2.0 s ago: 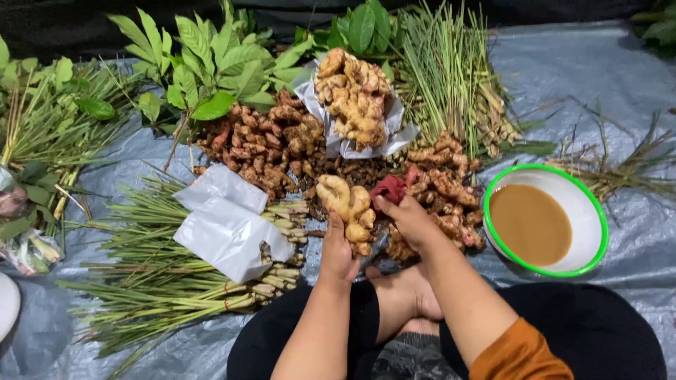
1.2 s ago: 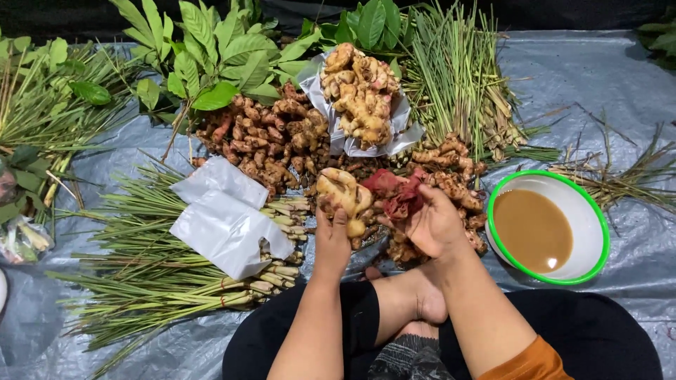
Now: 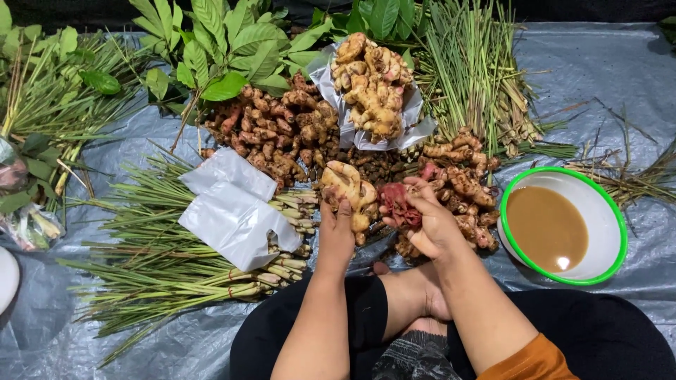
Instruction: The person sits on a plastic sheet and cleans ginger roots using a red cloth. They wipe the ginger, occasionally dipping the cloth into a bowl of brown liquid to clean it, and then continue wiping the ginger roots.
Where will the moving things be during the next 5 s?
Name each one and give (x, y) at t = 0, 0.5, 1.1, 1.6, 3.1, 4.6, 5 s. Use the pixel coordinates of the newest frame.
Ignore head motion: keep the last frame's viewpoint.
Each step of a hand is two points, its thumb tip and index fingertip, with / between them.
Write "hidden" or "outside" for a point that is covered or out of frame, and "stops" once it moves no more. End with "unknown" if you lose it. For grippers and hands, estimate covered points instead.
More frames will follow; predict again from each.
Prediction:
red cloth: (398, 204) (391, 210) (396, 185) (398, 197) (402, 192) (415, 142) (380, 209)
large pale ginger root: (350, 194) (346, 195) (339, 195) (338, 194) (343, 192) (381, 206) (362, 193)
left hand: (344, 198)/(327, 192) (342, 196)/(325, 191) (337, 192)/(319, 195) (334, 192)/(316, 196) (344, 187)/(325, 191) (395, 242)/(370, 210) (382, 221)/(351, 196)
right hand: (408, 195)/(407, 179) (401, 211)/(389, 186) (402, 200)/(391, 178) (405, 205)/(398, 177) (397, 199)/(403, 157) (436, 137)/(420, 124) (374, 217)/(383, 222)

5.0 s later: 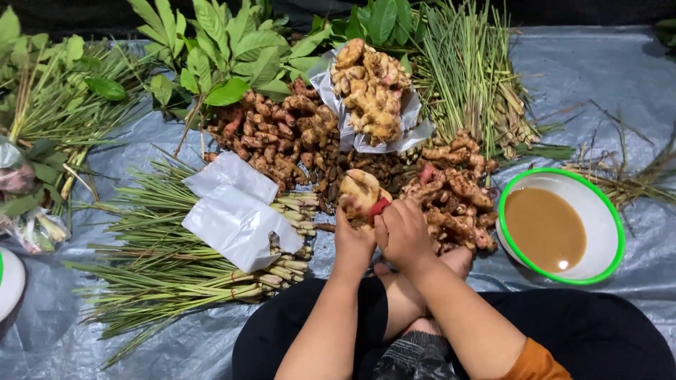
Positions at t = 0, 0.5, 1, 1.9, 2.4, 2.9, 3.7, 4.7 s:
red cloth: (378, 209) (379, 193) (386, 208) (363, 186) (368, 197) (378, 207) (370, 214) (376, 208)
large pale ginger root: (361, 194) (354, 195) (383, 236) (357, 212) (358, 203) (376, 213) (358, 208) (363, 208)
left hand: (381, 222)/(351, 198) (355, 211)/(346, 199) (391, 241)/(377, 221) (365, 217)/(352, 202) (384, 229)/(356, 213) (384, 239)/(364, 217) (372, 238)/(348, 210) (382, 235)/(353, 220)
right hand: (373, 216)/(381, 222) (371, 209)/(391, 172) (390, 210)/(398, 209) (373, 216)/(368, 194) (384, 200)/(385, 201) (377, 209)/(383, 189) (378, 208)/(381, 196) (390, 199)/(378, 208)

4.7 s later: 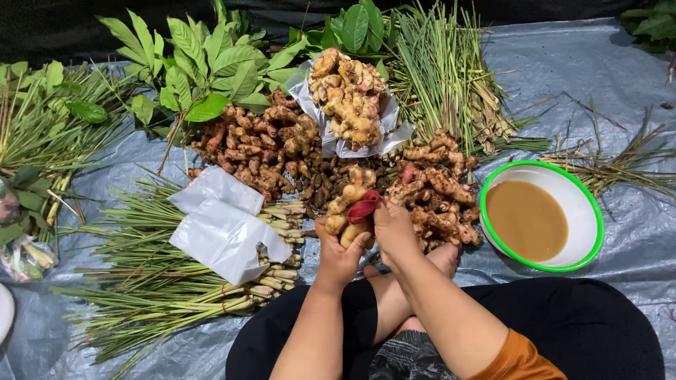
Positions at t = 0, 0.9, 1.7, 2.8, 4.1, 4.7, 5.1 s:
red cloth: (364, 206) (387, 212) (403, 209) (376, 209) (371, 174) (346, 181) (350, 182)
large pale ginger root: (350, 207) (357, 216) (348, 216) (332, 208) (324, 205) (333, 220) (339, 223)
left hand: (370, 232)/(340, 219) (354, 226)/(347, 215) (334, 218)/(350, 203) (321, 210)/(330, 198) (311, 204)/(326, 197) (331, 213)/(324, 215) (326, 212)/(338, 208)
right hand: (377, 195)/(366, 206) (378, 219)/(377, 213) (415, 215)/(402, 206) (386, 195)/(383, 183) (400, 175)/(387, 159) (327, 199)/(335, 185) (354, 199)/(343, 185)

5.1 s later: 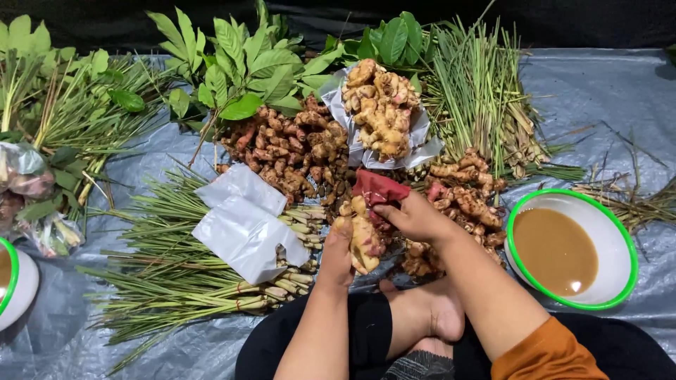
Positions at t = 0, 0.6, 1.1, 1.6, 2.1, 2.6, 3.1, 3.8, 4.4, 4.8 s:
red cloth: (378, 192) (408, 200) (399, 201) (396, 220) (410, 210) (367, 207) (389, 210) (377, 219) (426, 222) (383, 205)
left hand: (350, 219)/(362, 217) (354, 224)/(381, 227) (334, 209)/(371, 211) (339, 216)/(336, 223) (352, 216)/(337, 216) (354, 225)/(357, 217) (360, 226)/(359, 217) (357, 222)/(362, 224) (344, 208)/(331, 211) (341, 219)/(344, 205)
right hand: (381, 210)/(370, 195) (403, 213)/(398, 209) (387, 222)/(386, 201) (397, 219)/(387, 216) (420, 195)/(411, 211) (363, 225)/(375, 220) (399, 189)/(390, 192) (373, 245)/(375, 233) (430, 177)/(423, 181) (389, 216)/(381, 188)

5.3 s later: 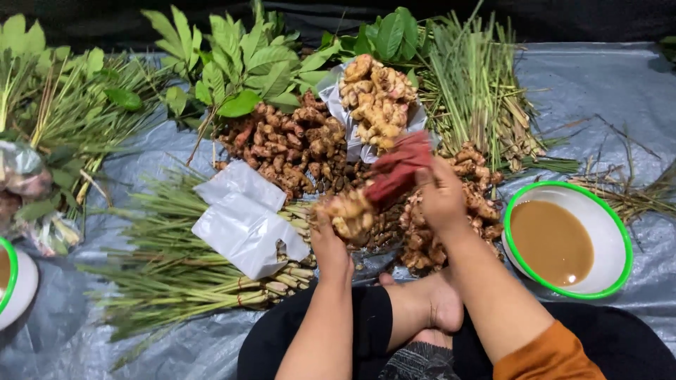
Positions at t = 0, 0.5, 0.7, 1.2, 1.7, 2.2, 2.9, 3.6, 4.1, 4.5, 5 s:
red cloth: (399, 169) (359, 204) (361, 211) (365, 230) (357, 245) (323, 230) (335, 226) (324, 232) (344, 235) (335, 227) (387, 244)
large pale ginger root: (346, 214) (339, 198) (332, 199) (349, 194) (399, 204) (366, 234) (374, 233) (370, 188) (370, 96) (366, 97) (367, 109)
left hand: (319, 211)/(322, 207) (330, 214)/(323, 213) (320, 216)/(313, 213) (344, 223)/(352, 232) (331, 220)/(341, 219) (325, 224)/(337, 211) (319, 223)/(331, 215) (322, 218)/(330, 217) (341, 212)/(346, 206) (340, 210)/(347, 208) (389, 226)/(390, 216)
right hand: (414, 166)/(404, 162) (349, 235)/(356, 237) (364, 234)/(369, 235) (378, 225)/(372, 217) (418, 185)/(422, 182) (357, 238)/(371, 215) (395, 277)/(386, 274) (419, 195)/(406, 195) (387, 124)/(378, 114) (389, 129)/(386, 111) (407, 255)/(399, 233)

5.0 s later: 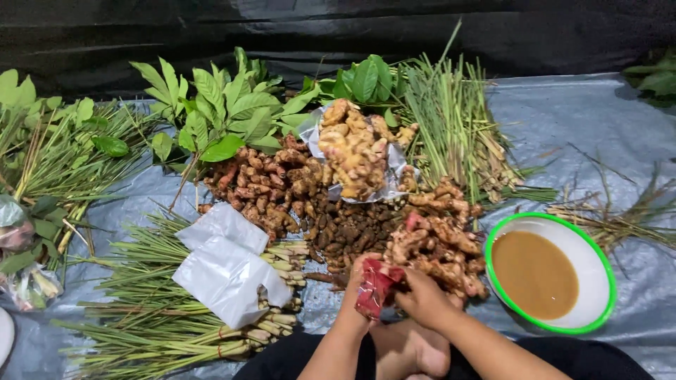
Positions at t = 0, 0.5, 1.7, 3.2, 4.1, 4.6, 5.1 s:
red cloth: (376, 286) (550, 261) (493, 260) (484, 263) (479, 264) (485, 258) (493, 267)
large pale ginger root: (350, 151) (327, 186) (307, 168) (352, 181) stops
knobby yellow ginger root: (357, 180) (357, 180) (357, 180) (322, 198) (336, 166) stops
left hand: (377, 268)/(378, 257) (331, 207)/(300, 199) (301, 165)/(269, 162) (314, 204)/(300, 200) (299, 175)/(295, 171) (307, 192)/(298, 179) (298, 172)/(284, 163)
right hand: (397, 296)/(388, 273) (569, 254)/(568, 246) (503, 276)/(491, 253) (487, 275)/(483, 252) (486, 247)/(488, 267) (487, 252)/(488, 257) (496, 253)/(500, 263)

